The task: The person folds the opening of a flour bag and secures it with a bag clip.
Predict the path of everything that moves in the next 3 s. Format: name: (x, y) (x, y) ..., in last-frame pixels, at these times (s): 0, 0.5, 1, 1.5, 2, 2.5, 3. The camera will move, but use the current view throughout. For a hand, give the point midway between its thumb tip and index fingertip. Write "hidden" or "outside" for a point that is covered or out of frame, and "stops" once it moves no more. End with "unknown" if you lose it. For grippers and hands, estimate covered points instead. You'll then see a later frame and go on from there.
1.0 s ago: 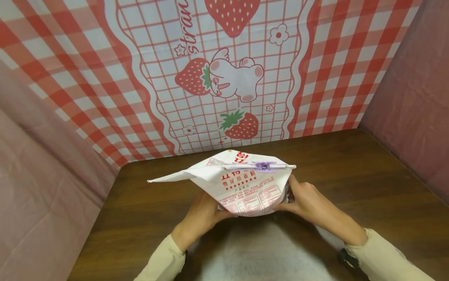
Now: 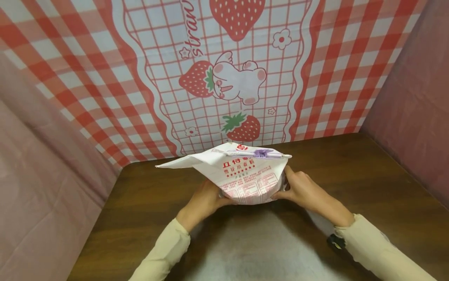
white flour bag with purple clip: (243, 173) (243, 168) (243, 163) (241, 159) (239, 155) (238, 150) hidden
left hand: (240, 188) (240, 183) (240, 179) (240, 173) (240, 168) (238, 164) unknown
right hand: (279, 183) (278, 180) (277, 176) (276, 172) (274, 167) (272, 162) unknown

